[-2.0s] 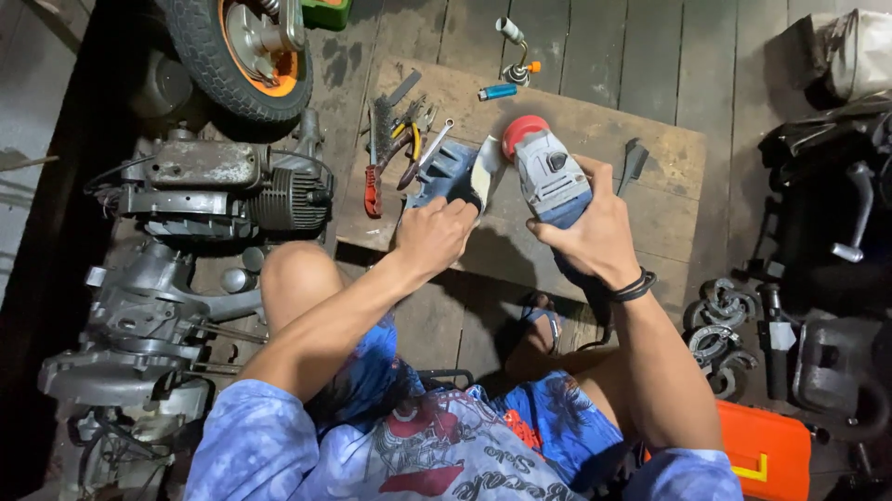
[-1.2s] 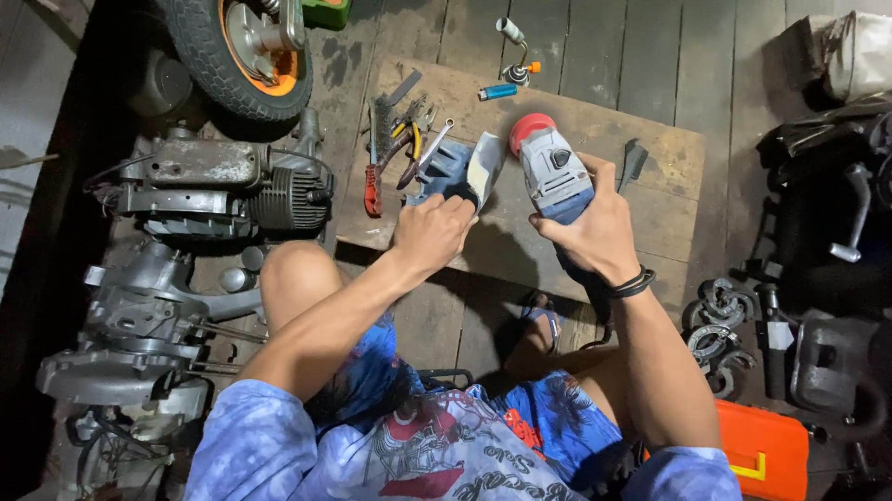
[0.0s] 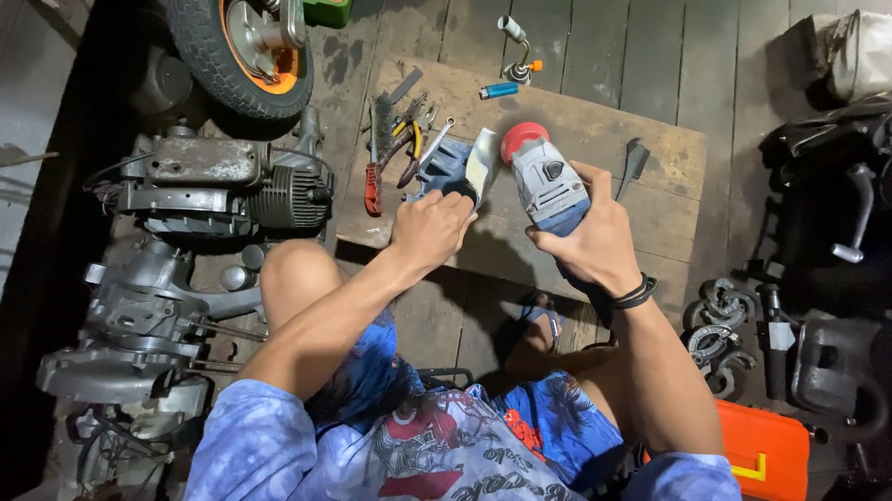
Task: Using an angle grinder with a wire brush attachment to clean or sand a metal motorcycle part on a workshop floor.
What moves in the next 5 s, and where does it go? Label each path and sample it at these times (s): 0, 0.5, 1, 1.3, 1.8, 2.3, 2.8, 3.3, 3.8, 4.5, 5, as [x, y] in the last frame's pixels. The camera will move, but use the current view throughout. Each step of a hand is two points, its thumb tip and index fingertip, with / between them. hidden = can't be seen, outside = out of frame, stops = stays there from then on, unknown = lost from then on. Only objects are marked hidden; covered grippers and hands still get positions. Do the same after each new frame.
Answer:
angle grinder with red wire cup brush: [548, 186] [544, 188] [545, 184] [545, 183] [544, 183] [546, 187] [542, 191] [540, 196] [540, 199] stops
right hand: [527, 233]/[574, 167] [524, 237]/[570, 166] [527, 233]/[573, 162] [524, 233]/[571, 161] [526, 231]/[572, 162] [525, 234]/[571, 165] [523, 241]/[569, 169] [524, 247]/[565, 172] [522, 252]/[566, 175] [526, 254]/[568, 178] [525, 259]/[568, 181]

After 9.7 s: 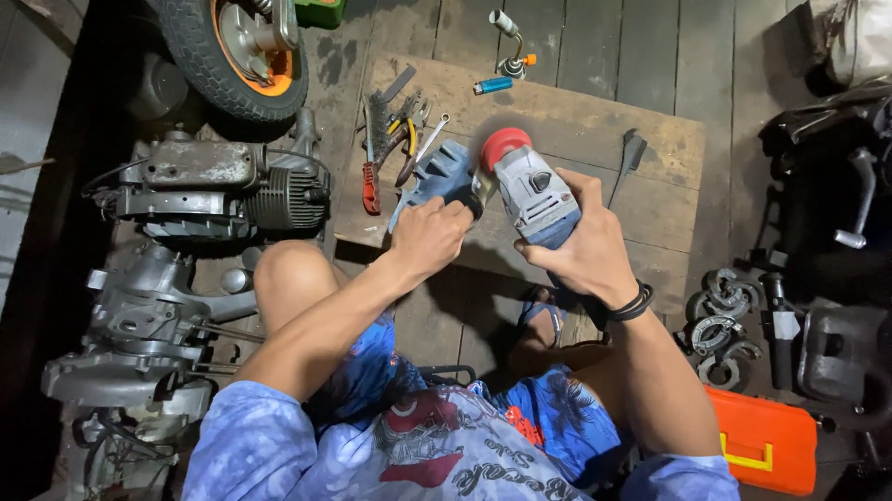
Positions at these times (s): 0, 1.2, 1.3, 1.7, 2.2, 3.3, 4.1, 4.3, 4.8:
angle grinder with red wire cup brush: [535, 198] [538, 185] [537, 186] [536, 189] [536, 185] stops
right hand: [520, 246]/[561, 171] [523, 234]/[564, 162] [521, 234]/[564, 163] [519, 238]/[561, 164] [523, 233]/[563, 162] stops

